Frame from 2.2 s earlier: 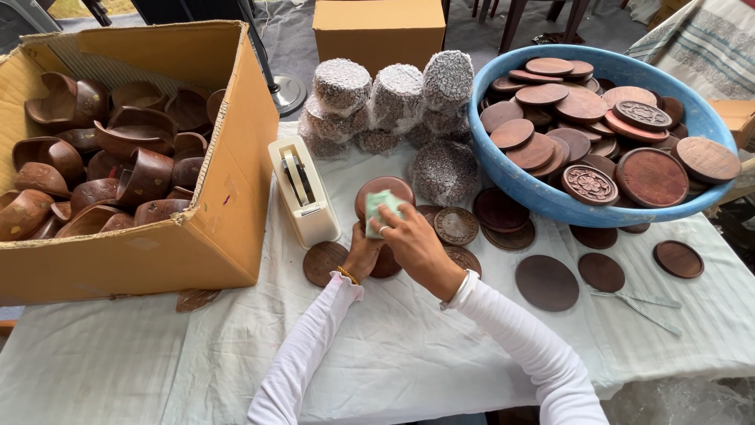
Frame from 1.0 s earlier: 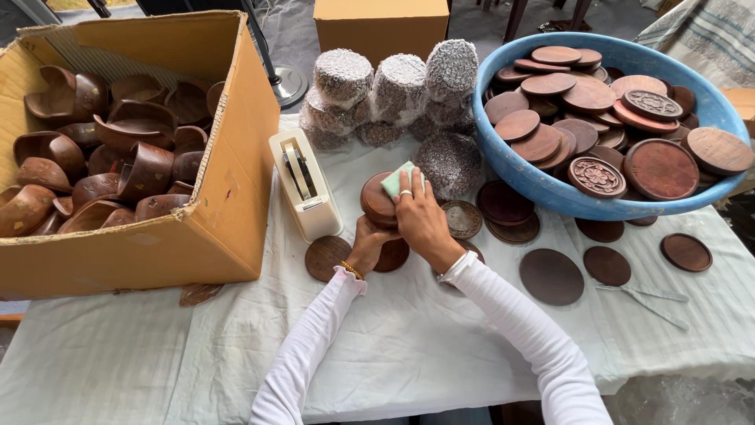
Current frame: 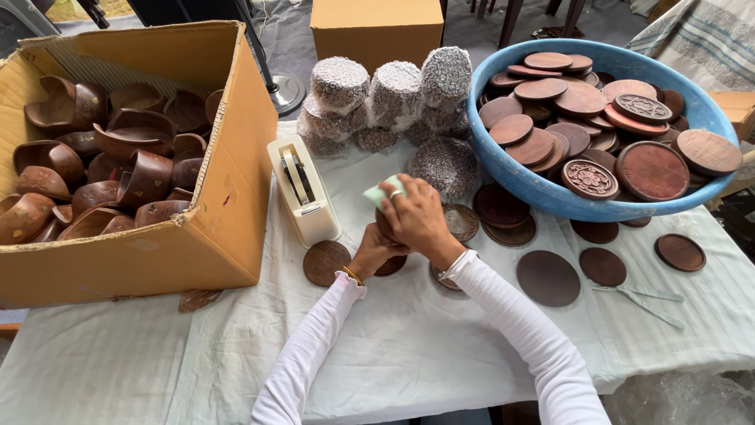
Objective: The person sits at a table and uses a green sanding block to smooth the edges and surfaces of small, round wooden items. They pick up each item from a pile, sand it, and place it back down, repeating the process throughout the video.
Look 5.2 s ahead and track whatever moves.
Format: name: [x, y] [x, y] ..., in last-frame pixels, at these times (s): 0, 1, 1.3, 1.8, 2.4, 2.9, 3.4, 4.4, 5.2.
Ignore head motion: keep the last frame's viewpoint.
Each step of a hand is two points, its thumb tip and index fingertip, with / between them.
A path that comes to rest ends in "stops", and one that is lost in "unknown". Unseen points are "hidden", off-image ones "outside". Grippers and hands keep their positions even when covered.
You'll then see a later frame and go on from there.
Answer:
round wooden coaster holder: [392, 221] [416, 231] [397, 208] [408, 201] [403, 219] [417, 238] [398, 226] [396, 210] [399, 220]
green sanding pad: [385, 191] [401, 203] [411, 186] [429, 177] [426, 221] [431, 235] [460, 217] [403, 234] [411, 214]
left hand: [410, 250]/[409, 237] [412, 262]/[414, 243] [410, 244]/[409, 227] [423, 231]/[418, 212] [435, 241]/[379, 200] [440, 252]/[399, 212] [426, 251]/[373, 199] [365, 213]/[380, 194] [374, 212]/[399, 201]
right hand: [384, 204]/[382, 185] [399, 195]/[403, 198] [414, 175]/[413, 183] [426, 171]/[431, 169] [427, 223]/[430, 209] [428, 223]/[434, 235] [454, 229]/[459, 214] [407, 245]/[397, 232] [411, 242]/[398, 226]

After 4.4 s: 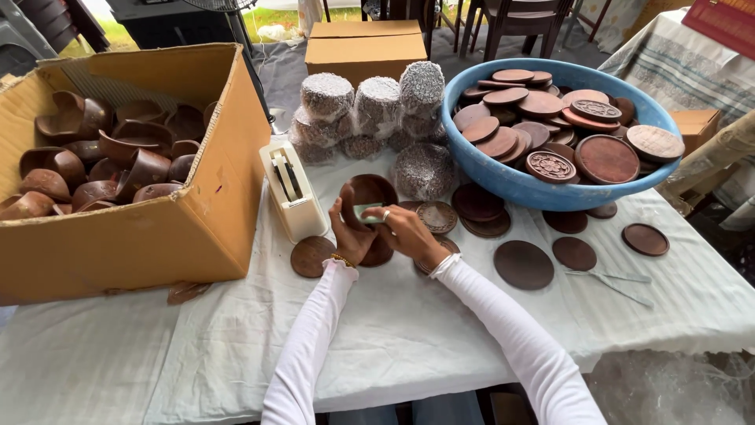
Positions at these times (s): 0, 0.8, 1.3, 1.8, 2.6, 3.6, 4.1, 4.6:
green sanding pad: [372, 216] [380, 198] [369, 187] [360, 204] [364, 203] [358, 209] [357, 206] [369, 198]
left hand: [338, 201]/[354, 187] [347, 201]/[372, 194] [337, 195]/[362, 187] [334, 194]/[365, 190] [339, 195]/[369, 194] [332, 195]/[362, 190] [332, 197]/[363, 192] [338, 197]/[367, 195]
right hand: [377, 227]/[366, 213] [381, 225]/[367, 208] [371, 215]/[359, 202] [373, 220]/[357, 205] [370, 214]/[364, 205] [360, 226]/[354, 215] [363, 224]/[353, 214] [367, 220]/[360, 208]

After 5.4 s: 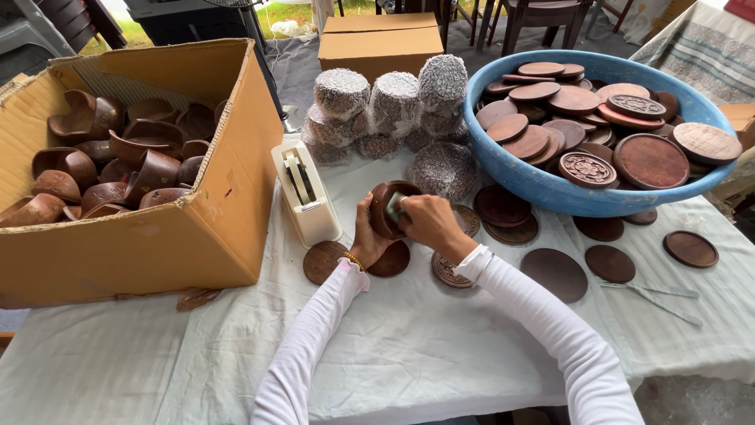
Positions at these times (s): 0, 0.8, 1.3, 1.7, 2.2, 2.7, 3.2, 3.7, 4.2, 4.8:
round wooden coaster holder: [394, 209] [397, 210] [400, 203] [400, 200] [402, 200] [401, 200] [400, 201] [408, 203] [402, 199] [411, 211]
green sanding pad: [396, 208] [405, 193] [411, 182] [410, 182] [405, 190] [400, 192] [398, 196] [406, 204] [424, 170] [429, 190]
left hand: [366, 194]/[395, 192] [373, 195]/[400, 191] [377, 189]/[401, 186] [377, 190]/[400, 186] [373, 187]/[399, 185] [374, 190]/[399, 186] [370, 185]/[400, 183] [378, 185]/[409, 184] [366, 187]/[397, 179] [379, 192]/[403, 185]
right hand: [406, 218]/[408, 211] [405, 211]/[398, 202] [410, 200]/[408, 190] [409, 204]/[410, 199] [406, 208]/[397, 196] [404, 214]/[399, 203] [403, 207]/[397, 196] [416, 218]/[410, 203] [434, 165]/[437, 153] [431, 190]/[437, 176]

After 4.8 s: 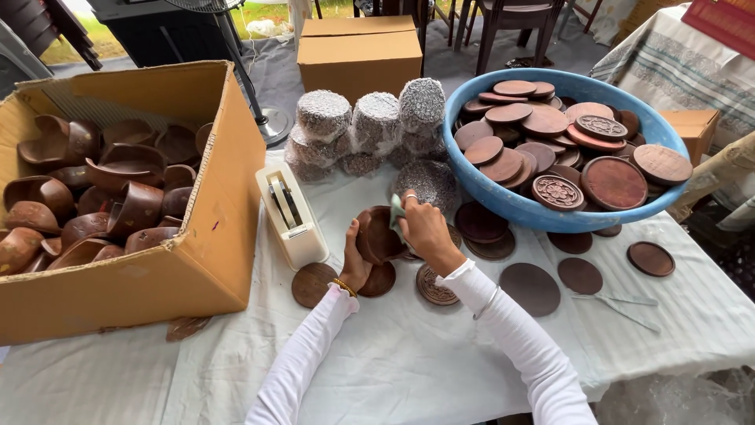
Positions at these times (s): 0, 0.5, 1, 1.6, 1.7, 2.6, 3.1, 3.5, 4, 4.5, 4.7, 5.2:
round wooden coaster holder: [381, 235] [375, 227] [370, 227] [362, 228] [366, 228] [371, 231] [373, 232] [371, 234] [370, 232] [369, 222] [375, 228] [365, 223]
green sanding pad: [398, 216] [394, 232] [388, 224] [375, 217] [376, 230] [384, 234] [380, 230] [377, 256] [383, 258] [354, 234] [361, 235] [352, 236]
left hand: [349, 219]/[374, 209] [342, 216]/[365, 205] [336, 215]/[365, 207] [328, 216]/[360, 206] [334, 216]/[365, 209] [343, 216]/[370, 212] [344, 217]/[370, 213] [343, 217]/[372, 211] [340, 218]/[368, 212] [333, 217]/[360, 218] [342, 218]/[368, 211] [328, 219]/[358, 219]
right hand: [399, 217]/[404, 203] [395, 225]/[409, 205] [388, 227]/[404, 202] [382, 223]/[371, 205] [384, 230]/[373, 218] [382, 229]/[386, 214] [381, 228]/[390, 226] [380, 255]/[375, 246] [374, 250]/[371, 241] [361, 244]/[347, 227] [361, 230]/[360, 212] [355, 253]/[343, 236]

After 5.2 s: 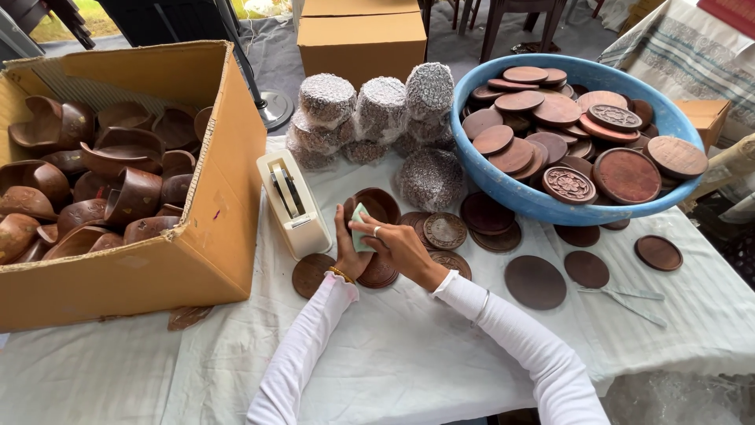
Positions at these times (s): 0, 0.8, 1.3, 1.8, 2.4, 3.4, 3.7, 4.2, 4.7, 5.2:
round wooden coaster holder: [373, 214] [383, 219] [364, 217] [358, 214] [354, 218] [359, 218] [358, 218] [364, 220] [389, 235] [364, 218]
green sanding pad: [361, 228] [370, 231] [352, 239] [361, 235] [377, 229] [384, 212] [380, 218] [385, 207] [387, 207] [386, 225]
left hand: [335, 209]/[365, 210] [359, 213]/[374, 197] [328, 215]/[356, 215] [322, 216]/[347, 206] [318, 218]/[343, 203] [322, 216]/[350, 203] [323, 215]/[350, 204] [327, 214]/[352, 200] [359, 215]/[381, 208] [326, 214]/[352, 200]
right hand: [364, 245]/[352, 227] [373, 226]/[366, 202] [380, 251]/[345, 233] [364, 245]/[357, 216] [373, 228]/[372, 210] [390, 224]/[383, 207] [384, 233]/[378, 230] [397, 219]/[382, 203] [403, 218]/[374, 199] [388, 223]/[400, 199]

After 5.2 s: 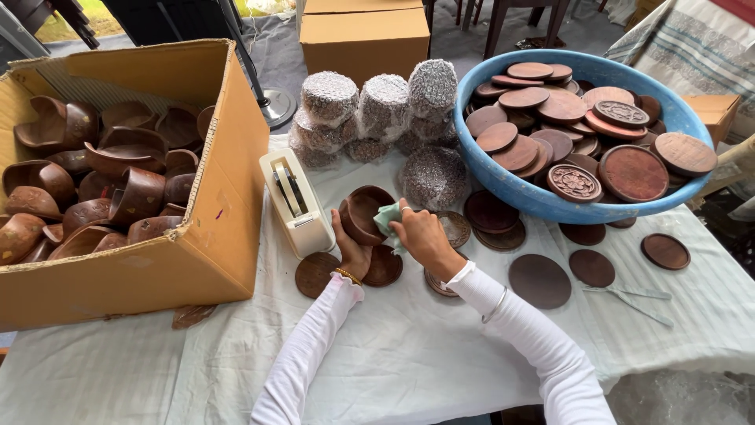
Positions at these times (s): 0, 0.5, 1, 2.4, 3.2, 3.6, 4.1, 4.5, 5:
round wooden coaster holder: [368, 215] [375, 225] [381, 221] [384, 226] stops
green sanding pad: [390, 222] [373, 202] [387, 211] [390, 224] [382, 215] [384, 226] [387, 234] [387, 221] [381, 212]
left hand: [330, 210]/[356, 196] [342, 210]/[369, 198] [347, 210]/[369, 201] [353, 210]/[381, 198] [352, 210]/[379, 198] [351, 210]/[377, 199] [349, 209]/[371, 201] [353, 209]/[375, 202] [354, 210]/[378, 202]
right hand: [392, 220]/[404, 195] [394, 214]/[381, 198] [397, 225]/[387, 209] [384, 230]/[381, 216] [389, 224]/[384, 210] [387, 243]/[387, 231] [387, 246]/[380, 232] [396, 221]/[390, 210] [386, 221]/[384, 205]

